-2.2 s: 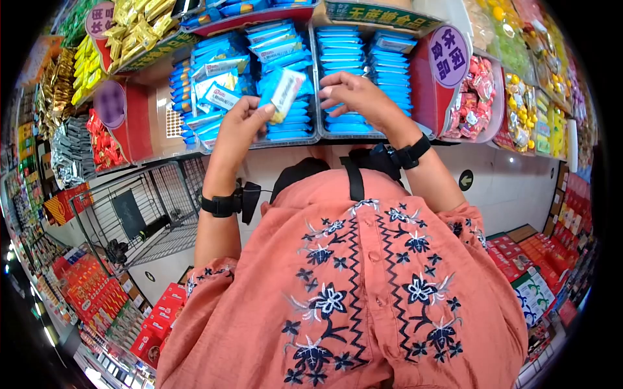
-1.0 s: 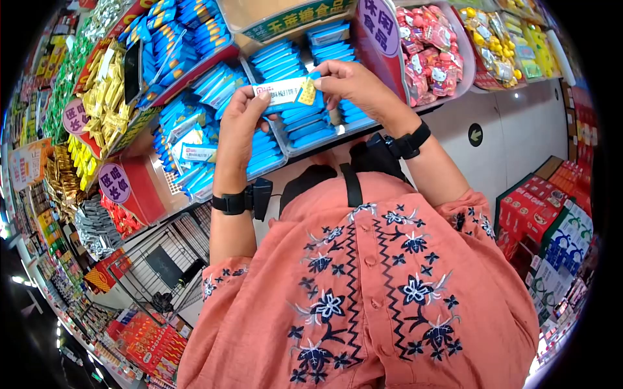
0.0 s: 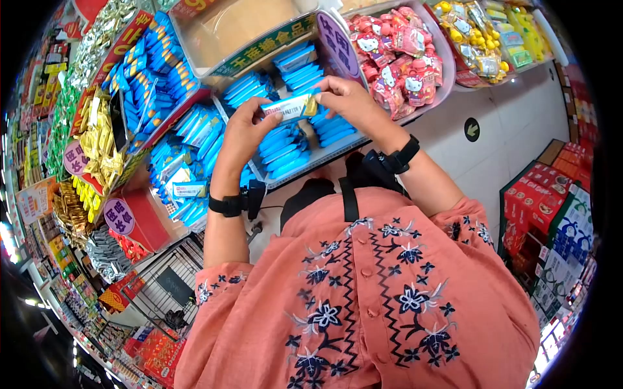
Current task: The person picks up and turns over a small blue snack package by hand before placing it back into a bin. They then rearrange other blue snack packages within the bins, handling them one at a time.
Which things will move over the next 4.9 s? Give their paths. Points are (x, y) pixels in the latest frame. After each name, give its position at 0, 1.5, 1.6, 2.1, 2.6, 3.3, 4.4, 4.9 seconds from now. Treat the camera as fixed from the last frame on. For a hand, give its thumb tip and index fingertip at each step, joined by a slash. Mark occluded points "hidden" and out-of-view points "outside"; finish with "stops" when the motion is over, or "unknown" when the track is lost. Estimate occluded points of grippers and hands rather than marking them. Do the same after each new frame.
small blue snack package: (290, 108) (300, 61) (302, 62) (302, 62) (302, 62) (302, 62) (302, 62) hidden
small blue snack package: hidden hidden hidden (221, 165) (226, 166) (211, 170) (245, 142) (297, 79)
left hand: (278, 116)/(270, 106) (290, 70)/(277, 63) (289, 71)/(276, 63) (211, 165)/(203, 164) (231, 180)/(213, 168) (211, 190)/(215, 181) (230, 158)/(236, 152) (285, 87)/(277, 80)
right hand: (316, 97)/(312, 96) (313, 115)/(312, 111) (310, 114)/(309, 112) (276, 125)/(277, 123) (253, 150)/(255, 146) (221, 160)/(225, 152) (255, 128)/(255, 126) (319, 88)/(319, 82)

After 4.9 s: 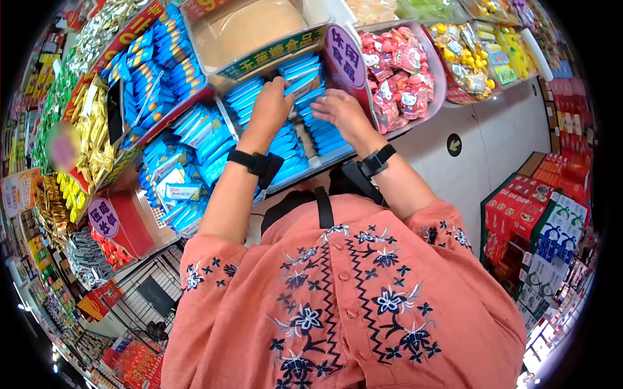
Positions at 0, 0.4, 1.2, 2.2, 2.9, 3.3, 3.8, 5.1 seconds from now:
small blue snack package: (304, 87) (308, 75) (308, 73) (301, 83) (301, 83) (301, 83) (301, 83) hidden
small blue snack package: hidden hidden (221, 165) (218, 169) (218, 172) (223, 170) (253, 147) (311, 79)
left hand: (292, 94)/(284, 85) (299, 83)/(292, 74) (299, 86)/(288, 75) (216, 178)/(192, 168) (211, 188)/(209, 185) (210, 190)/(217, 192) (235, 163)/(238, 158) (303, 88)/(295, 77)
right hand: (325, 97)/(323, 92) (319, 85)/(318, 82) (319, 86)/(315, 82) (274, 121)/(271, 117) (256, 147)/(256, 141) (238, 153)/(238, 149) (268, 128)/(267, 130) (320, 88)/(316, 84)

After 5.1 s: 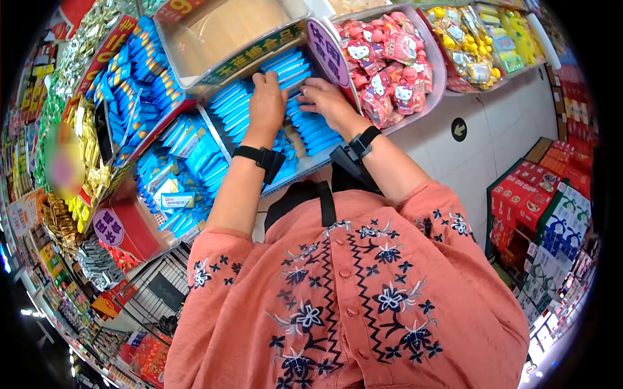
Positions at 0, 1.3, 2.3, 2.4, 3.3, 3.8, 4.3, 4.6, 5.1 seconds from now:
small blue snack package: (202, 156) (204, 152) (207, 150) (205, 147) (224, 172) (245, 164) (282, 108) (298, 91) (300, 85)
left hand: (286, 90)/(276, 78) (200, 171)/(185, 163) (203, 169)/(192, 159) (198, 168)/(190, 160) (196, 201)/(205, 188) (219, 190)/(225, 179) (271, 124)/(262, 115) (288, 100)/(280, 90) (290, 98)/(280, 90)
right hand: (304, 88)/(301, 83) (202, 377)/(184, 373) (196, 245)/(188, 236) (214, 200)/(210, 194) (216, 170)/(218, 169) (245, 161)/(244, 159) (309, 120)/(313, 112) (313, 110)/(315, 101) (305, 99)/(305, 89)

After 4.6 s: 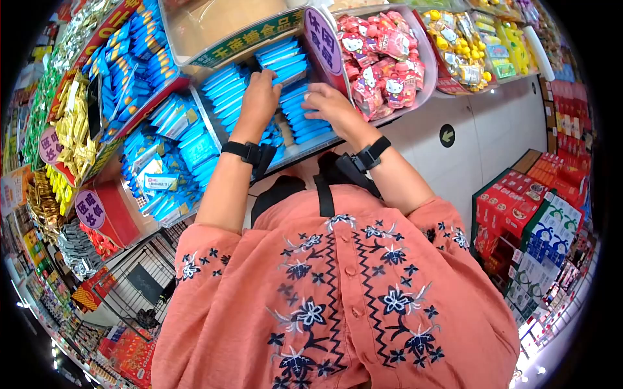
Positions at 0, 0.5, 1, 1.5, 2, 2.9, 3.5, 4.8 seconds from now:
small blue snack package: (198, 148) (198, 148) (198, 148) (201, 149) (199, 149) (213, 139) (242, 119) (298, 80)
left hand: (280, 85)/(273, 75) (282, 83)/(273, 75) (274, 90)/(262, 80) (201, 160)/(186, 145) (198, 163)/(186, 148) (198, 156)/(207, 151) (225, 132)/(228, 128) (285, 89)/(276, 78)
right hand: (304, 94)/(306, 88) (297, 85)/(297, 77) (299, 90)/(300, 85) (262, 106)/(260, 104) (244, 127)/(244, 123) (215, 127)/(217, 127) (255, 108)/(255, 109) (299, 88)/(293, 87)

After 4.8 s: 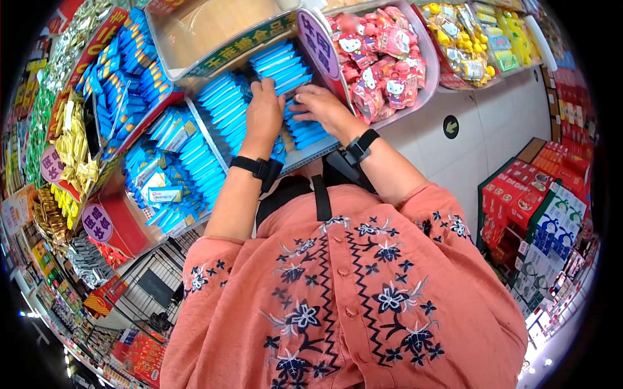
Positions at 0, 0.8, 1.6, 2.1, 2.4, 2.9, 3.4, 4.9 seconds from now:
small blue snack package: (181, 225) (181, 225) (181, 225) (178, 229) (162, 213) (258, 139) (291, 121) (299, 90)
left hand: (282, 97)/(272, 86) (229, 131)/(213, 120) (162, 229)/(150, 226) (173, 239)/(165, 233) (158, 230)/(155, 225) (238, 157)/(249, 155) (273, 133)/(276, 131) (289, 101)/(283, 94)
right hand: (296, 95)/(291, 93) (294, 109)/(289, 110) (255, 125)/(254, 124) (248, 135)/(248, 136) (239, 147)/(239, 145) (256, 142)/(259, 144) (297, 120)/(293, 122) (302, 101)/(297, 100)

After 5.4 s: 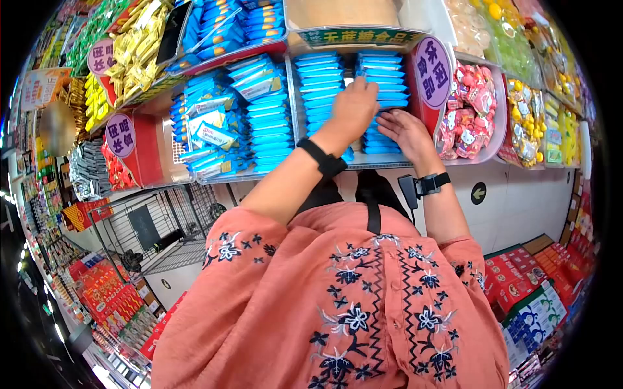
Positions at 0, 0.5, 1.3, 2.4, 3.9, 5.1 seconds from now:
small blue snack package: (262, 88) (263, 85) (270, 86) (354, 115) (396, 112) (386, 114)
left hand: (377, 105)/(374, 93) (252, 94)/(245, 80) (256, 89)/(256, 84) (352, 101)/(347, 100) (387, 118)/(387, 109) (249, 93)/(245, 81)
right hand: (396, 112)/(389, 112) (397, 112)/(390, 111) (399, 112)/(393, 109) (399, 114)/(395, 107) (394, 124)/(388, 115) (378, 122)/(371, 118)

